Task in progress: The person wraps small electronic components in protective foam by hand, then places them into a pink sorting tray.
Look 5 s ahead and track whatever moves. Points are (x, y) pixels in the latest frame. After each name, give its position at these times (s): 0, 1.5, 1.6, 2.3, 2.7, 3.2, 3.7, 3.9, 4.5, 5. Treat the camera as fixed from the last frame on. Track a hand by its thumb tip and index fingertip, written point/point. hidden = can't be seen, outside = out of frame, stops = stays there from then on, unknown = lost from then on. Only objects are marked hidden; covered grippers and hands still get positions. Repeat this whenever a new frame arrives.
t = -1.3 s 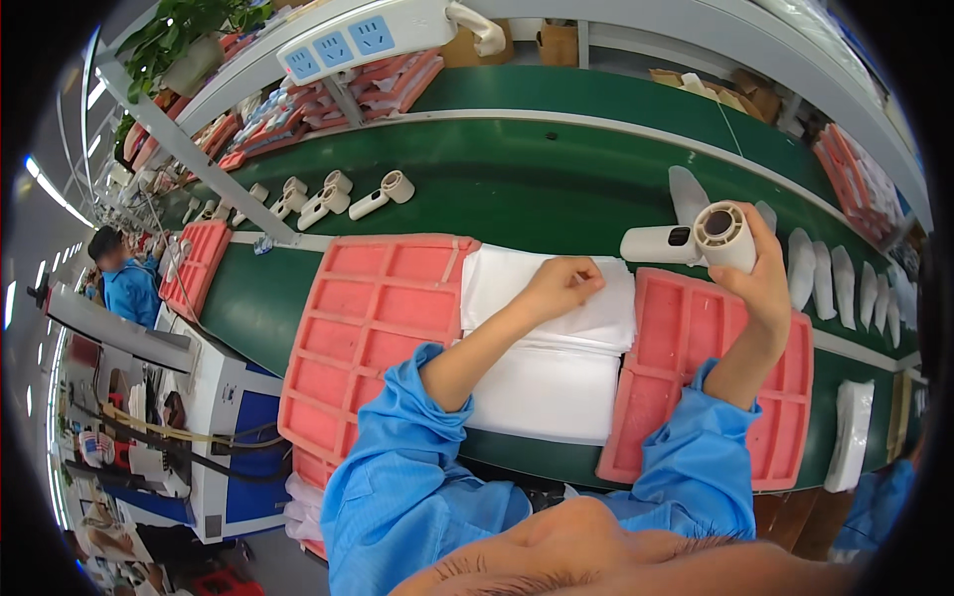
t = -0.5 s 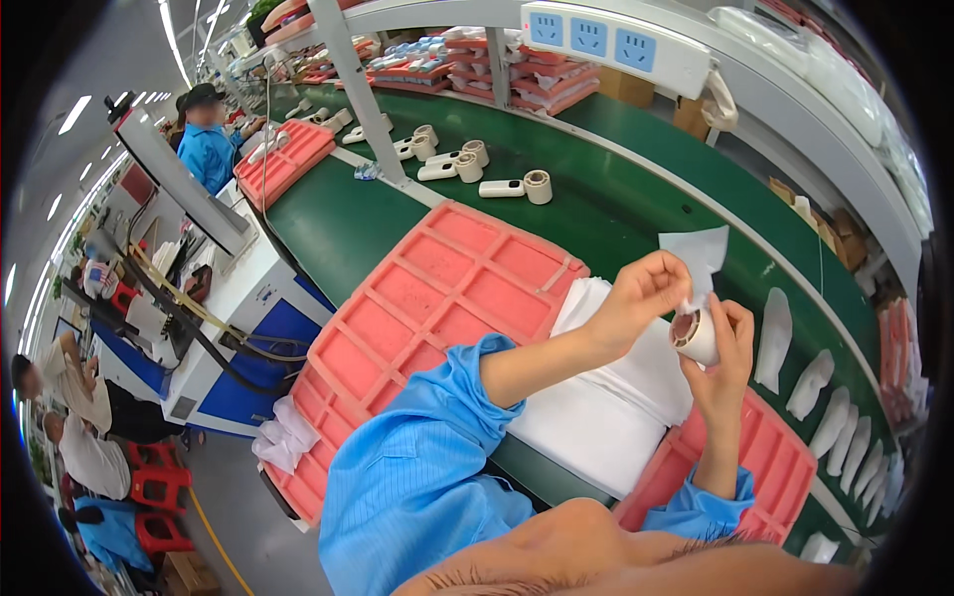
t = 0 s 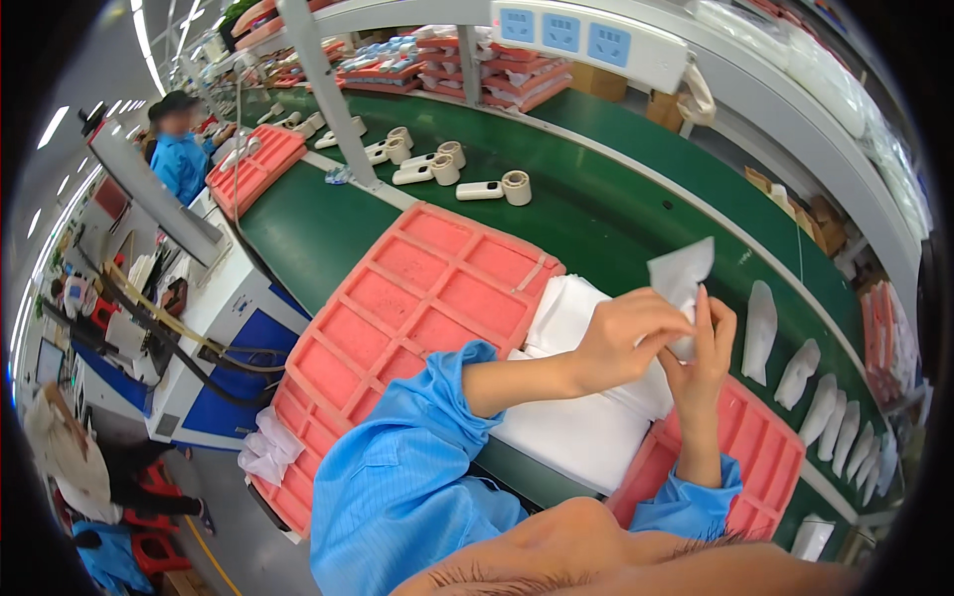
white handheld fan: (684, 325) (700, 294) (709, 291) (701, 294) (694, 290) (712, 275) (765, 330) stops
white handheld fan: (496, 189) (496, 189) (496, 189) (496, 189) (496, 189) (496, 189) (496, 189) (550, 211) (712, 246) (721, 299)
white foam sleeve: (681, 280) (725, 300) (732, 300) (723, 299) (704, 292) (712, 275) (765, 330) stops
white foam sleeve: hidden hidden hidden hidden hidden hidden hidden hidden (646, 345) (638, 323)
left hand: (668, 345)/(688, 339) (664, 317)/(656, 308) (662, 314)/(651, 309) (650, 280)/(648, 270) (655, 301)/(655, 281) (646, 280)/(641, 261) (662, 367)/(657, 352) (657, 357)/(657, 348) (661, 336)/(657, 336) (654, 296)/(649, 299)
right hand: (676, 335)/(705, 287) (684, 336)/(697, 307) (685, 334)/(700, 307) (681, 339)/(696, 305) (671, 328)/(688, 307) (702, 315)/(711, 307) (612, 249)/(621, 217) (569, 226)/(581, 195) (745, 285)/(762, 253) (684, 342)/(713, 294)

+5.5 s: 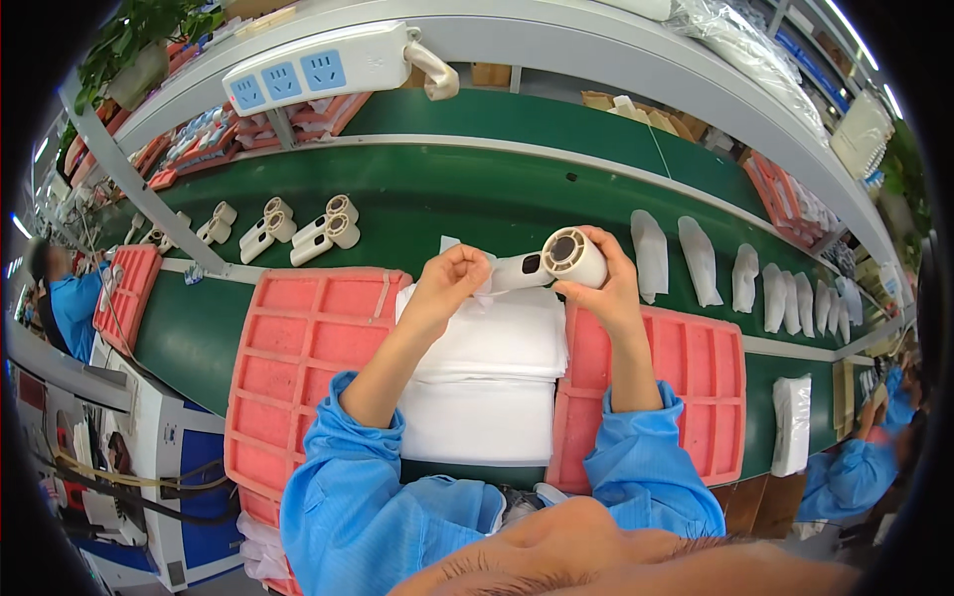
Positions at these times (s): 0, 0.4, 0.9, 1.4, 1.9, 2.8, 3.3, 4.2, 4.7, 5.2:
white handheld fan: (549, 264) (519, 277) (532, 289) (507, 281) (531, 221) (534, 242) (509, 267) (648, 242) stops
white handheld fan: (325, 240) (325, 240) (325, 240) (325, 240) (325, 240) (325, 240) (325, 240) (383, 247) (543, 222) (519, 243)
white foam sleeve: (470, 271) (447, 235) (471, 261) (486, 245) (516, 239) (517, 258) (503, 267) (648, 242) stops
white foam sleeve: hidden hidden hidden hidden hidden hidden hidden hidden (497, 306) (487, 285)
left hand: (486, 263)/(487, 264) (476, 251)/(477, 250) (464, 237)/(473, 242) (497, 274)/(499, 269) (528, 330)/(534, 309) (512, 306)/(495, 275) (461, 263)/(452, 257) (520, 326)/(518, 320) (506, 297)/(504, 293) (477, 268)/(485, 271)
right hand: (557, 285)/(574, 232) (535, 308)/(550, 243) (543, 310)/(571, 239) (502, 311)/(510, 261) (521, 293)/(533, 244) (515, 300)/(532, 266) (517, 314)/(517, 289) (403, 259)/(409, 228) (625, 275)/(638, 225) (532, 327)/(537, 254)

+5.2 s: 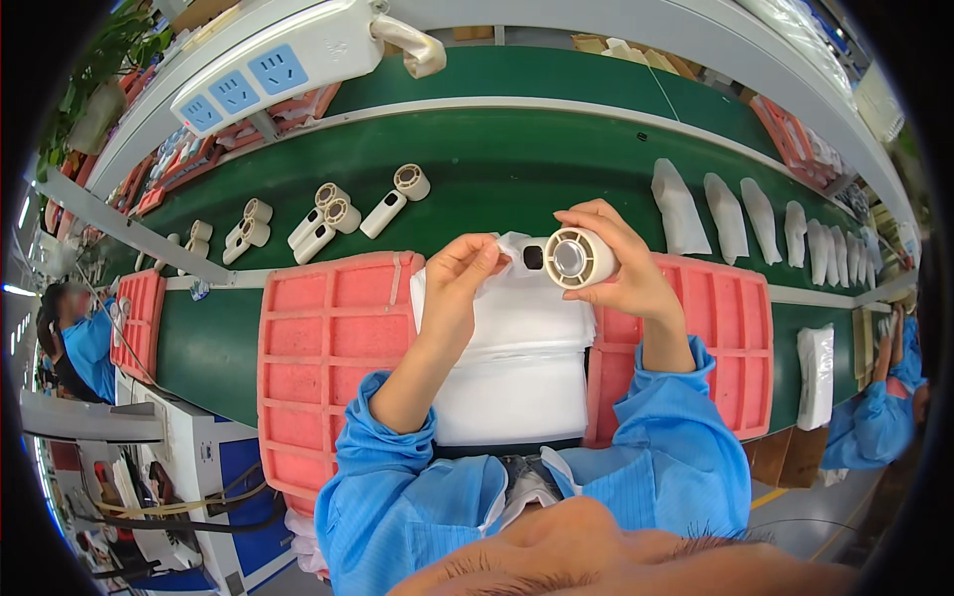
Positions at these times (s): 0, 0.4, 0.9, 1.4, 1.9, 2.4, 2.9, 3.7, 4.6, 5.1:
white handheld fan: (555, 256) (569, 250) (542, 272) (564, 248) (523, 251) (522, 257) (505, 264) (700, 224) stops
white handheld fan: (395, 200) (395, 200) (395, 200) (395, 200) (395, 200) (395, 200) (395, 200) (395, 200) (659, 238) (563, 275)
white foam sleeve: (510, 268) (511, 258) (502, 237) (535, 234) (525, 246) (519, 253) (501, 260) (700, 224) stops
left hand: (495, 245)/(504, 245) (495, 247)/(495, 251) (509, 271)/(509, 263) (539, 299)/(547, 267) (504, 292)/(475, 256) (508, 287)/(475, 266) (457, 243)/(442, 235) (549, 295)/(542, 291) (533, 285)/(530, 280) (490, 258)/(488, 256)
right hand: (563, 305)/(561, 223) (561, 289)/(562, 215) (518, 290)/(517, 223) (527, 274)/(555, 209) (520, 288)/(521, 238) (531, 274)/(535, 247) (525, 289)/(532, 262) (483, 197)/(487, 155) (639, 241)/(650, 188) (539, 299)/(547, 230)

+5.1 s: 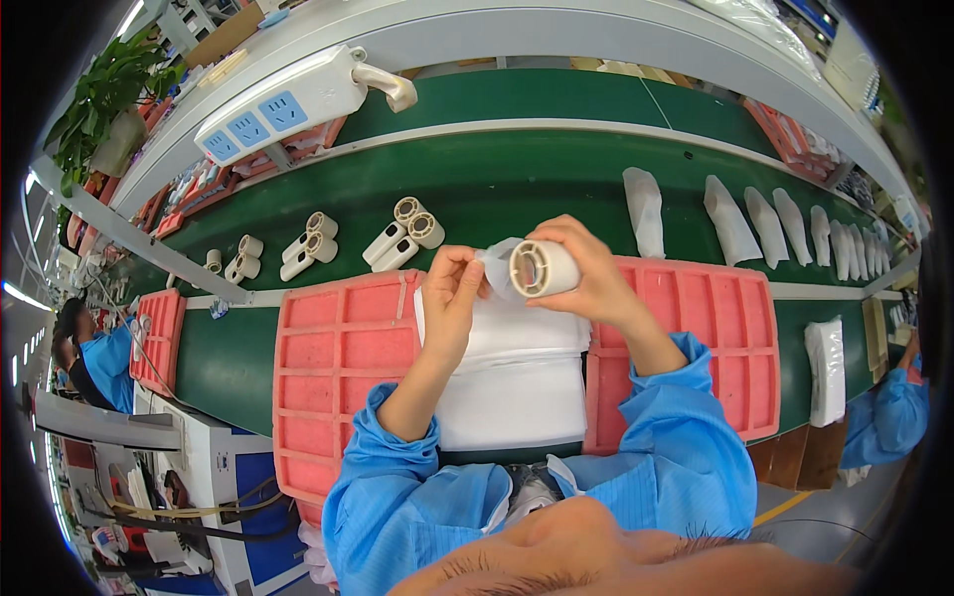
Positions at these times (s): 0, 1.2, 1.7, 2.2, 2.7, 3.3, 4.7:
white handheld fan: (532, 268) (464, 269) (496, 250) (562, 185) (684, 221) stops
white handheld fan: (408, 241) (408, 241) (408, 241) (408, 241) (458, 237) (477, 183) (515, 256)
white foam sleeve: (499, 268) (441, 245) (481, 245) (562, 185) (684, 221) stops
white foam sleeve: hidden hidden hidden hidden hidden (536, 299) (509, 245)
left hand: (484, 265)/(483, 263) (513, 299)/(497, 252) (509, 288)/(493, 268) (510, 272)/(498, 263) (555, 307)/(545, 299) (526, 285)/(523, 287) (522, 303)/(526, 279)
right hand: (532, 301)/(533, 235) (516, 326)/(522, 249) (529, 282)/(538, 250) (576, 241)/(584, 211) (482, 242)/(484, 203) (647, 239)/(661, 197) (527, 286)/(517, 233)

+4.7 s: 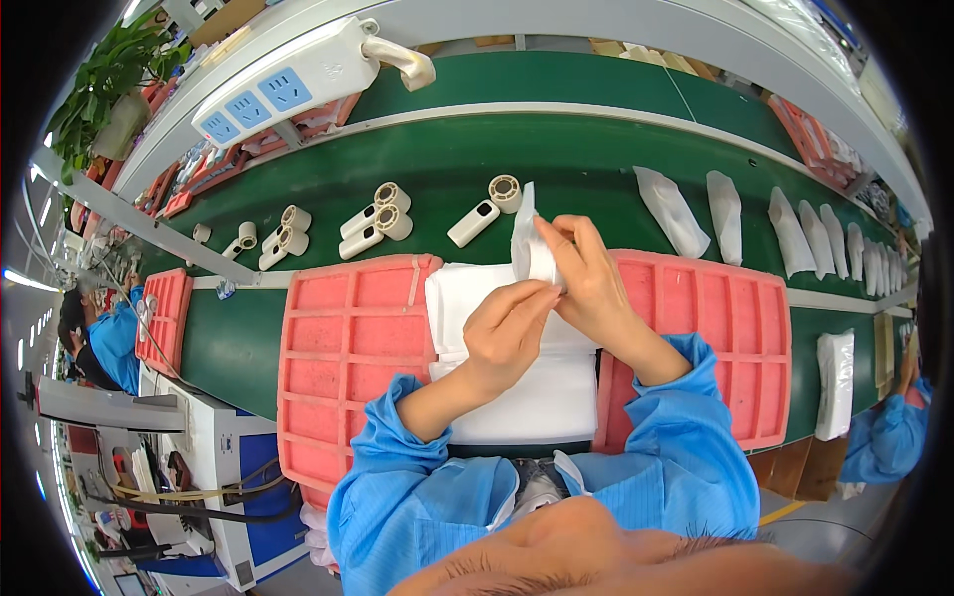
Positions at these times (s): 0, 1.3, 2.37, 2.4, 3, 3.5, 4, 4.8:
white handheld fan: (540, 256) (506, 274) (483, 288) (479, 289) (470, 299) (464, 305) (638, 178) (676, 195)
white handheld fan: (486, 210) (486, 210) (486, 210) (486, 210) (486, 210) (486, 210) (486, 210) (581, 222)
white foam sleeve: (529, 238) (505, 275) (488, 292) (484, 293) (415, 344) (443, 314) (638, 178) (676, 195)
left hand: (540, 300)/(546, 276) (509, 281)/(494, 269) (517, 276)/(501, 270) (518, 276)/(501, 269) (522, 278)/(502, 268) (476, 246)/(463, 245) (561, 301)/(551, 288) (571, 297)/(566, 292)
right hand: (545, 281)/(539, 226) (550, 270)/(551, 243) stops

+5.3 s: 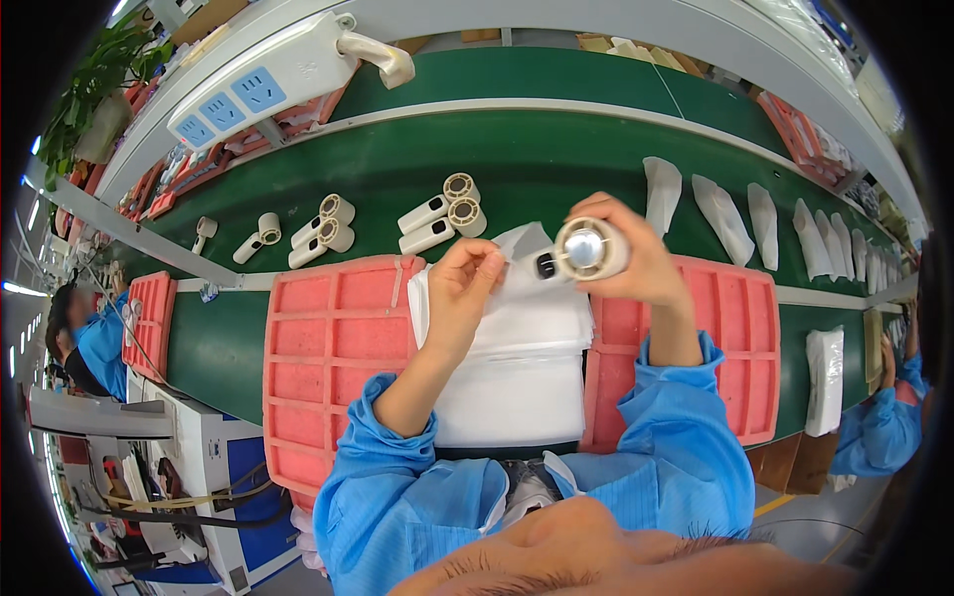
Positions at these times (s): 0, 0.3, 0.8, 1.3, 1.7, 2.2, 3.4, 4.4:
white handheld fan: (563, 258) (520, 267) (540, 245) (515, 232) (522, 225) (602, 177) (673, 200) (673, 200)
white handheld fan: (443, 228) (443, 228) (443, 228) (443, 228) (443, 228) (443, 228) (593, 242) (596, 293)
white foam sleeve: (517, 256) (497, 247) (539, 242) (514, 227) (522, 225) (602, 177) (673, 200) (673, 200)
left hand: (506, 258)/(506, 259) (490, 263)/(490, 260) (538, 296)/(548, 258) (511, 278)/(481, 238) (500, 269)/(486, 265) (558, 297)/(545, 283) (499, 255)/(498, 257) (493, 256)/(497, 266)
right hand: (583, 287)/(580, 225) (527, 289)/(511, 227) (537, 270)/(559, 203) (535, 276)/(537, 233) (540, 269)/(550, 239) (603, 210)/(615, 194) (610, 262)/(623, 199) (607, 323)/(611, 266)

